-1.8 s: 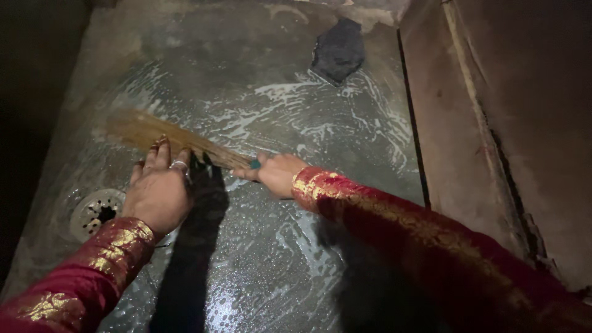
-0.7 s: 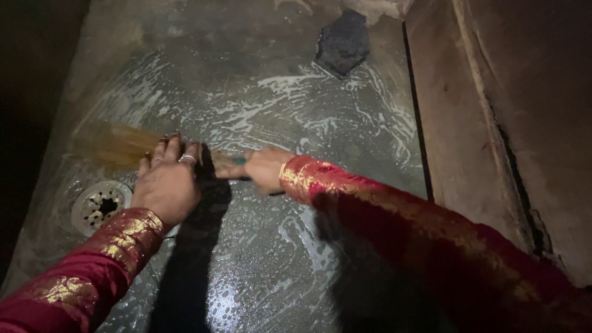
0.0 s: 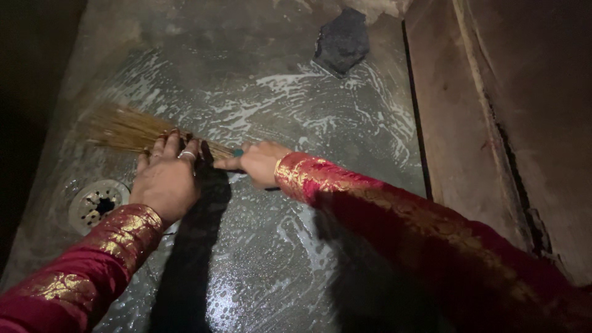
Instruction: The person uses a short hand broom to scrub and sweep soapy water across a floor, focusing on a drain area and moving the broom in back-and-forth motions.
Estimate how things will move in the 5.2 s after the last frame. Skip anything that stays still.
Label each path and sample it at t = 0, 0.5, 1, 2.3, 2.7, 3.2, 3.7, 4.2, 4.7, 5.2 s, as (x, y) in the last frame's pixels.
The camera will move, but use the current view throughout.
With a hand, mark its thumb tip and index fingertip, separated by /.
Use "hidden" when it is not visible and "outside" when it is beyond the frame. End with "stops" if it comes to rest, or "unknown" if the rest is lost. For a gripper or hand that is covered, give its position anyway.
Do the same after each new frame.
short straw hand broom: (178, 141) (179, 148) (179, 151) (171, 150) (159, 152) (159, 147) (163, 149) (188, 146) (189, 144) (185, 154)
left hand: (193, 182)/(192, 138) (193, 183)/(193, 138) (194, 182)/(193, 138) (190, 179)/(187, 137) (178, 181)/(185, 140) (183, 186)/(182, 136) (182, 187)/(182, 138) (168, 196)/(173, 146) (175, 218)/(183, 158) (189, 211)/(185, 158)
right hand: (259, 176)/(210, 165) (263, 179)/(213, 168) (265, 180)/(216, 172) (259, 176)/(211, 171) (257, 175)/(211, 175) (261, 172)/(213, 173) (261, 173)/(213, 173) (278, 173)/(230, 169) (261, 164)/(227, 143) (243, 176)/(217, 152)

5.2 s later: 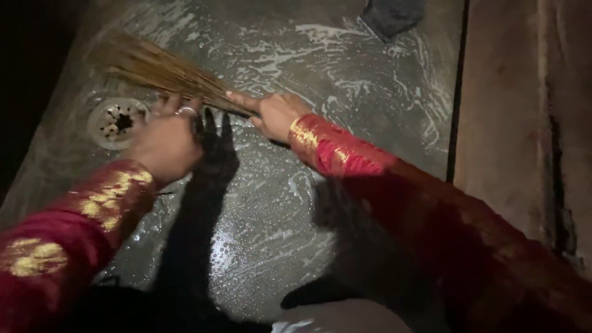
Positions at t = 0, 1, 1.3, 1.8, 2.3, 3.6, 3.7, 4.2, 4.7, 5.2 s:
short straw hand broom: (196, 86) (194, 72) (195, 72) (180, 75) (166, 102) (138, 154) (134, 164) (168, 152) (161, 161) (163, 121)
left hand: (192, 145)/(195, 90) (205, 145)/(194, 101) (195, 144)/(192, 95) (216, 133)/(209, 93) (173, 121)/(179, 86) (186, 127)/(189, 94) (187, 127)/(190, 94) (186, 128)/(192, 101) (188, 126)/(189, 100) (210, 171)/(198, 173)
right hand: (252, 121)/(229, 91) (257, 118)/(236, 81) (256, 127)/(236, 87) (241, 135)/(234, 104) (227, 157)/(202, 122) (229, 209)/(190, 175) (225, 214)/(180, 185) (262, 190)/(245, 163) (249, 178)/(210, 160) (246, 135)/(205, 117)

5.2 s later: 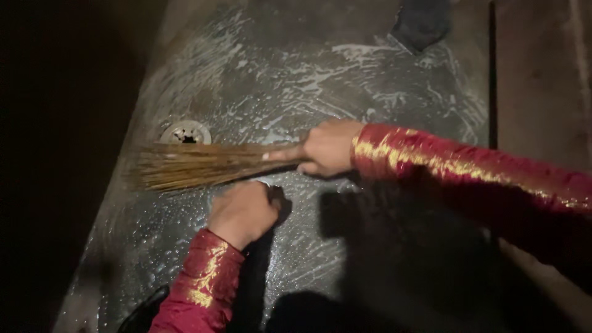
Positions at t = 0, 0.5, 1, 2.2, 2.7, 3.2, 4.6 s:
short straw hand broom: (233, 161) (235, 147) (241, 133) (238, 145) (239, 163) (210, 191) (240, 160)
left hand: (275, 203)/(262, 205) (276, 210)/(267, 209) (276, 207)/(265, 201) (276, 208)/(266, 202) (276, 208)/(268, 202) (284, 220)/(268, 216) (271, 216)/(268, 210)
right hand: (305, 168)/(268, 155) (300, 148)/(267, 136) (301, 143)/(269, 129) (301, 150)/(266, 138) (301, 163)/(265, 154) (272, 172)/(235, 176) (300, 156)/(261, 150)

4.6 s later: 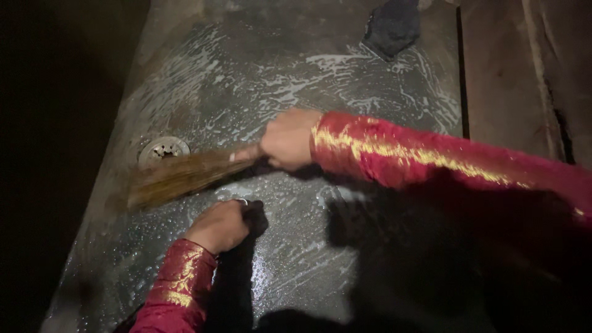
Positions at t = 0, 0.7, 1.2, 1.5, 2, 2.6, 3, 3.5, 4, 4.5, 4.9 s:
short straw hand broom: (213, 167) (230, 132) (247, 152) (256, 162) (252, 153) (227, 145) (243, 132) (232, 171) (240, 144) (243, 155) (244, 163)
round perforated metal drain cover: (164, 155) (164, 155) (169, 157) (160, 157) (153, 158) (152, 166) (155, 168) (155, 166) (157, 154) (157, 159) (155, 162)
left hand: (248, 223)/(246, 217) (246, 218)/(248, 210) (235, 190)/(226, 191) (240, 189)/(236, 180) (243, 189)/(240, 181) (229, 173)/(216, 137) (234, 169)/(216, 139) (231, 164)/(217, 133) (231, 169)/(218, 140) stops
right hand: (273, 161)/(235, 157) (290, 144)/(255, 125) (309, 167)/(279, 147) (321, 183)/(295, 164) (317, 169)/(288, 156) (291, 161)/(262, 145) (305, 150)/(273, 135) (299, 176)/(267, 163) (306, 159)/(275, 145) (309, 167)/(279, 154) (307, 171)/(280, 159)

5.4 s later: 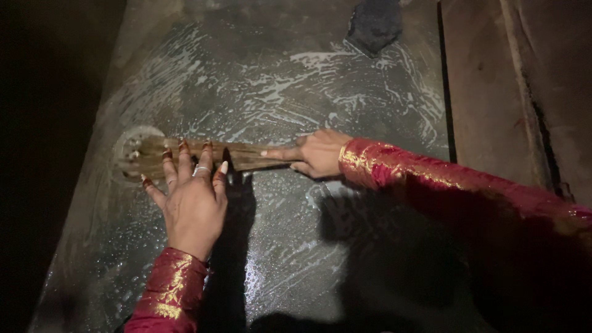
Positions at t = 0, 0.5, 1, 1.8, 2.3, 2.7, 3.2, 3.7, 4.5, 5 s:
short straw hand broom: (231, 156) (230, 164) (221, 150) (200, 119) (217, 134) (208, 134) (196, 158) (199, 112) (199, 154) (195, 171)
round perforated metal drain cover: (140, 151) (139, 157) (133, 151) (129, 154) (130, 168) (137, 168) stops
left hand: (219, 177)/(206, 148) (219, 174)/(206, 146) (220, 174)/(207, 148) (220, 175)/(207, 146) (220, 172)/(206, 145) (219, 173)/(207, 144) (219, 174)/(207, 146) (220, 174)/(208, 144) (209, 164)/(192, 141) (214, 165)/(199, 142)
right hand: (292, 167)/(263, 151) (294, 175)/(264, 159) (286, 169)/(258, 147) (258, 145)/(230, 122) (280, 150)/(249, 131) (261, 159)/(231, 136) (253, 171)/(219, 156) (251, 135)/(219, 114) (267, 162)/(227, 149) (262, 175)/(223, 162)

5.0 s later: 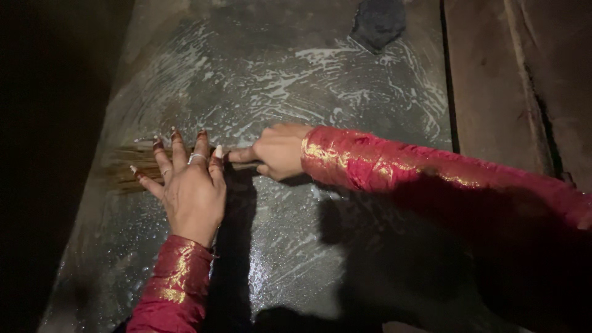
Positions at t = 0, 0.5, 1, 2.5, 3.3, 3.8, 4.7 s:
short straw hand broom: (199, 162) (196, 159) (193, 189) (218, 213) (248, 209) (265, 184) (241, 186)
left hand: (217, 156)/(203, 134) (216, 156)/(202, 136) (217, 155)/(202, 135) (212, 159)/(200, 138) (227, 176)/(218, 150) (224, 175)/(217, 148) (270, 173)/(261, 135)
right hand: (265, 166)/(226, 154) (266, 167)/(228, 153) (265, 190)/(231, 184) (291, 221)/(249, 213) (327, 214)/(286, 202) (329, 191)/(300, 179) (315, 190)/(288, 183)

